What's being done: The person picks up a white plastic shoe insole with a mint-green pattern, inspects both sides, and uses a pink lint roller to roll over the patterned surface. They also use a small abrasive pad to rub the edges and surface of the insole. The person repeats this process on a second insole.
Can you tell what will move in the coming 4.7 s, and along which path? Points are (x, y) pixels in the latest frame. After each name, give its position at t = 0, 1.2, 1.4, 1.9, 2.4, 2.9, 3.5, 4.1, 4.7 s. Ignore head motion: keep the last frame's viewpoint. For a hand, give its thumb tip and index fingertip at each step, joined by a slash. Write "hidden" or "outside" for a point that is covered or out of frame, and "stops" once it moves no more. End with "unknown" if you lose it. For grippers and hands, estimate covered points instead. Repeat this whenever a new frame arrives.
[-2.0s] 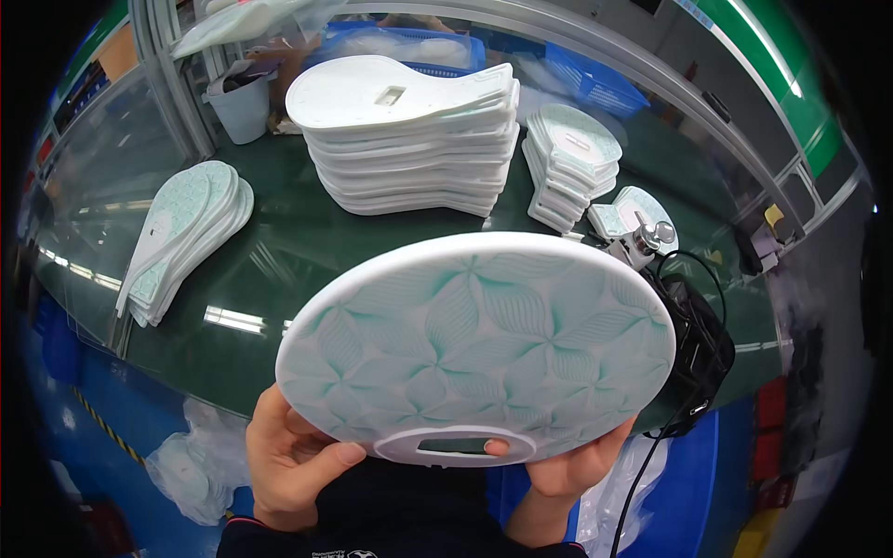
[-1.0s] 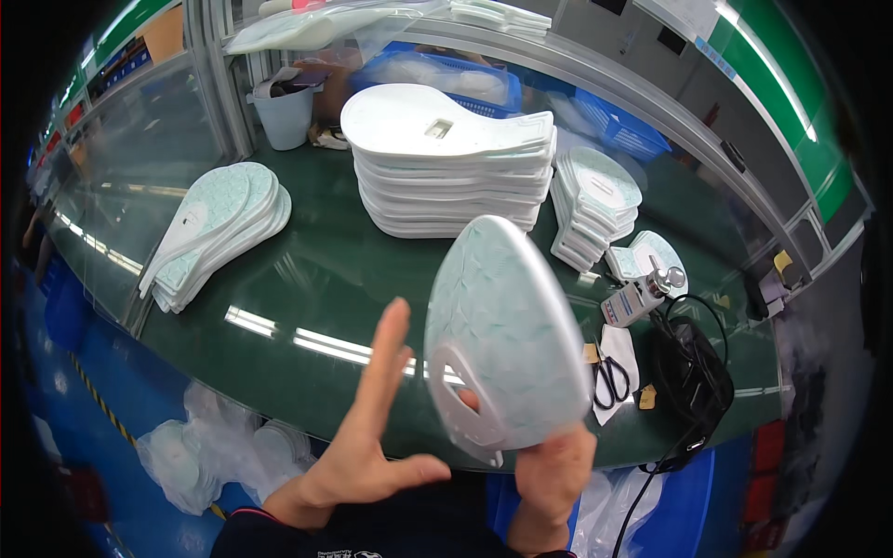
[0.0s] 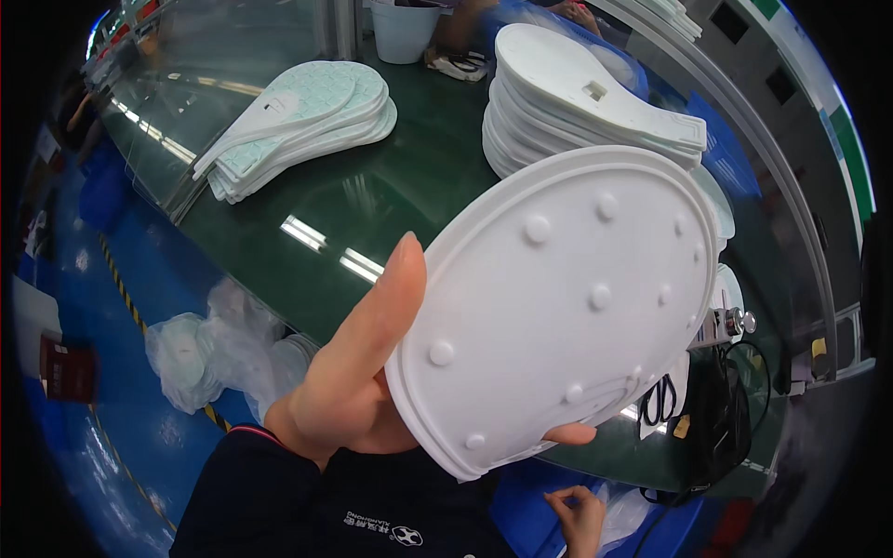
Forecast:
white insole with mint-green pattern: (558, 321) (541, 367) (535, 351) (579, 337) (635, 367) (637, 387) (629, 385) (608, 372) (609, 341)
left hand: (394, 222)/(559, 227) (313, 296)/(493, 282) (313, 277)/(481, 263) (355, 360)/(563, 286) (545, 442)/(534, 271) (530, 453)/(548, 362) (525, 455)/(546, 368) (499, 434)/(500, 357) (474, 391)/(447, 271)
right hand: (555, 499)/(558, 497) (625, 361)/(637, 347) (652, 351)/(654, 344) (472, 451)/(613, 367) (663, 449)/(656, 378) (627, 491)/(642, 438) (608, 497)/(630, 432) (596, 487)/(616, 421) (639, 464)/(613, 381)

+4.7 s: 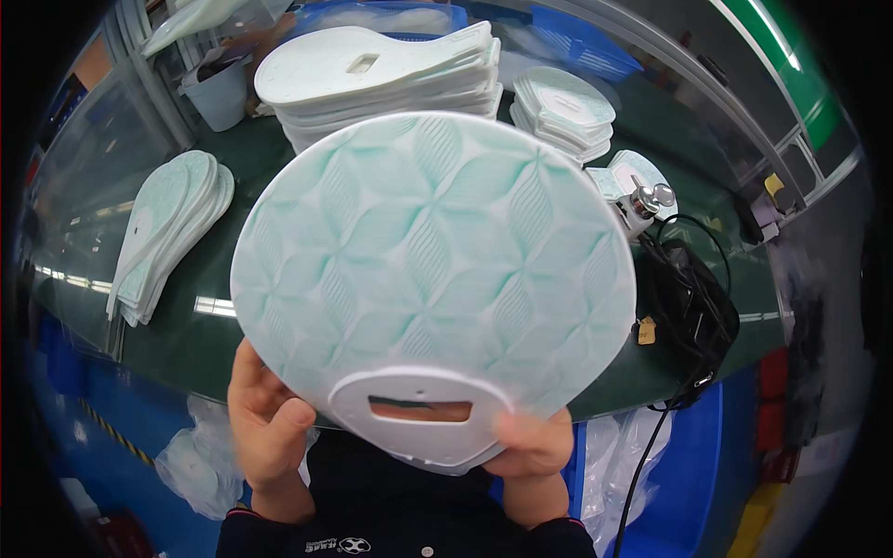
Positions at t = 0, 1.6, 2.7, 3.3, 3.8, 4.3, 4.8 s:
white insole with mint-green pattern: (433, 307) (459, 209) (466, 268) (474, 270) (477, 262) (483, 233) (378, 309)
left hand: (305, 410)/(272, 310) (382, 473)/(324, 250) (378, 466)/(443, 422) (444, 508)/(420, 392) (386, 468)/(424, 422) (405, 440)/(259, 262) (212, 325)/(305, 261)
right hand: (533, 427)/(467, 344) (586, 253)/(517, 191) (623, 162)/(526, 102) (626, 173)/(532, 112) (622, 173)/(534, 124) (552, 247)/(512, 204) (539, 386)/(560, 294)

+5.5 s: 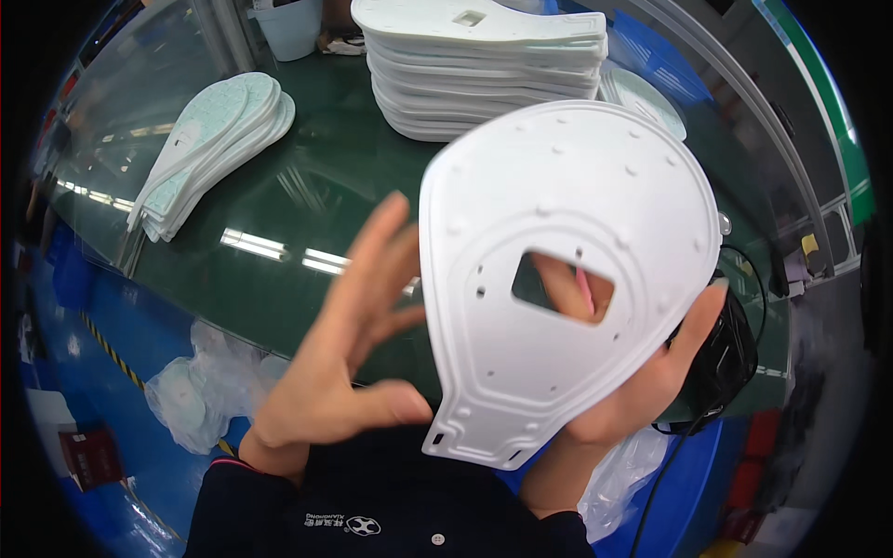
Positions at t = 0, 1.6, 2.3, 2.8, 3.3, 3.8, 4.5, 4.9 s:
white insole with mint-green pattern: (558, 258) (528, 341) (477, 397) (480, 407) (489, 384) (462, 378) (414, 346) (430, 363)
pink lint roller: (585, 290) (585, 290) (585, 290) (585, 290) (585, 290) (599, 229) (691, 340) (661, 308)
left hand: (442, 419)/(385, 211) (433, 371)/(429, 337) (432, 455)/(408, 428) (433, 458)/(410, 449) (447, 416)/(446, 371) (407, 429)/(420, 397) (379, 387)/(373, 362) (387, 416)/(395, 381)
right hand: (719, 292)/(625, 201) (603, 374)/(578, 309) (495, 458)/(602, 323) (516, 435)/(563, 388) (492, 424)/(512, 380) (629, 271)/(628, 268) (691, 376)/(682, 343) (703, 376)/(676, 342)

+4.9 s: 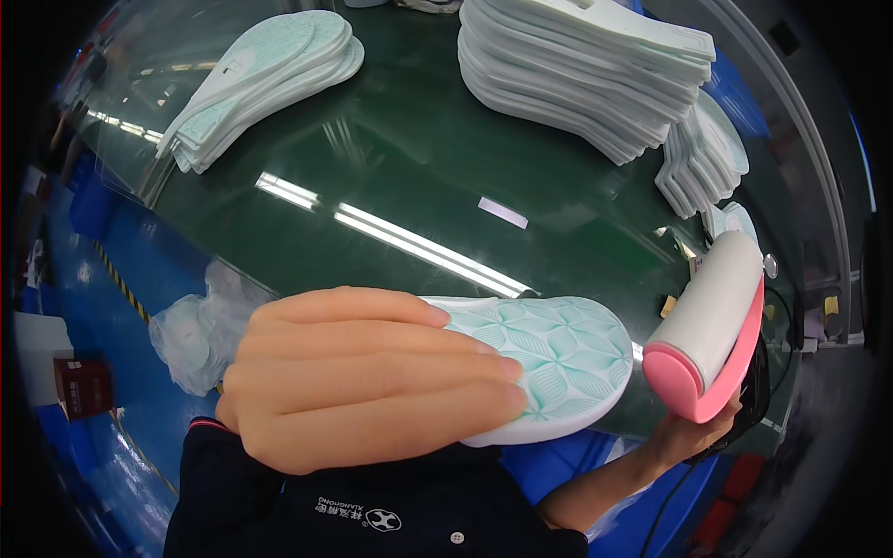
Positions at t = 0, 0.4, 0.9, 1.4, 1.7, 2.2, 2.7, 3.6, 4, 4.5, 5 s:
white insole with mint-green pattern: (530, 365) (531, 379) (527, 343) (533, 378) (535, 387) (543, 382) (529, 389) (501, 361) (503, 366) (553, 394) (552, 394)
pink lint roller: (712, 335) (720, 359) (623, 424) (656, 263) (623, 258) stops
left hand: (470, 422)/(483, 380) (486, 437)/(492, 389) (504, 392)/(495, 359) (510, 434)/(490, 386) (513, 445)/(496, 393) (519, 427)/(507, 379) (465, 450)/(448, 402) (471, 408)/(456, 364) (471, 415)/(452, 368) (523, 444)/(522, 403) (508, 435)/(509, 427)
right hand: (733, 409)/(712, 369) (721, 399)/(727, 366) (666, 476)/(684, 410) (684, 315)/(662, 315) (639, 300)/(631, 297) (557, 430)/(618, 419) (669, 339)/(695, 316) (634, 323)/(648, 301) (638, 320)/(653, 309) (677, 425)/(695, 398) (641, 477)/(678, 455)

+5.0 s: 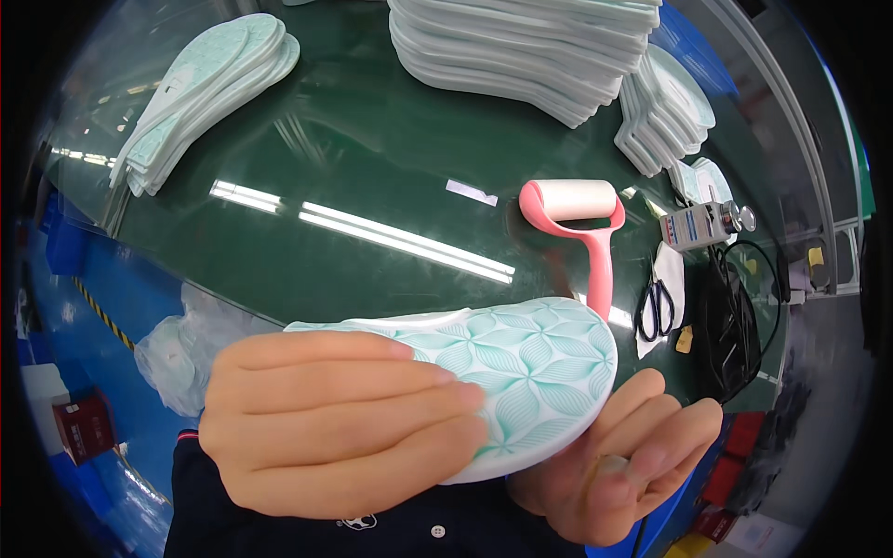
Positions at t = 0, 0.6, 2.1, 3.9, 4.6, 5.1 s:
white insole with mint-green pattern: (495, 384) (478, 359) (500, 395) (502, 372) (513, 377) (497, 371)
left hand: (450, 432)/(448, 424) (442, 439)/(456, 431) (417, 452)/(410, 456) (473, 446)/(470, 351) (476, 417)/(535, 385) (474, 411)/(541, 393)
right hand: (609, 474)/(657, 443) (526, 440)/(591, 447) (613, 485)/(642, 470) (545, 474)/(581, 458) (573, 488)/(624, 471) (552, 457)/(607, 460)

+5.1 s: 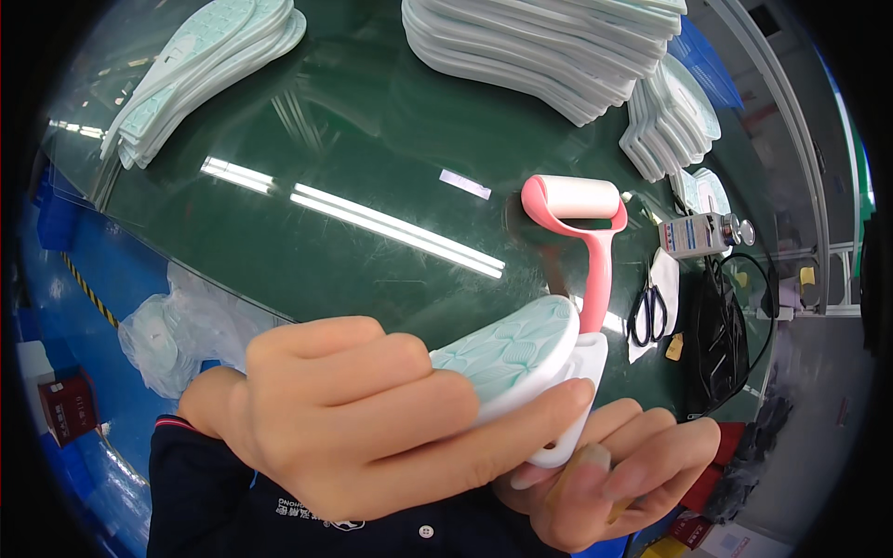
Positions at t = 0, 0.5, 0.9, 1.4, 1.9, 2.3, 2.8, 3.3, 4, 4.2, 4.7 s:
white insole with mint-green pattern: (502, 371) (509, 373) (523, 375) (522, 371) (513, 359) (507, 379) (504, 336) (502, 333) (501, 351) (504, 344) (524, 337)
small tan abrasive pad: hidden hidden hidden hidden (626, 490) (656, 353) (625, 264) stops
left hand: (474, 411)/(549, 396) (474, 408)/(549, 402) (484, 416)/(552, 414) (491, 402)/(553, 399) (481, 402)/(529, 392) (460, 413)/(500, 409) (432, 381)/(481, 356) (435, 376)/(470, 370) (444, 415)/(477, 402) (456, 439)/(464, 387) (471, 460)/(449, 265)
right hand: (556, 462)/(613, 467) (548, 465)/(607, 480) (569, 486)/(626, 490) (553, 473)/(611, 471) (557, 462)/(626, 448) (677, 333)/(681, 319) (654, 303)/(665, 275) (559, 328)/(624, 266) (538, 434)/(660, 383) (526, 403)/(607, 364) (610, 387)/(666, 294)

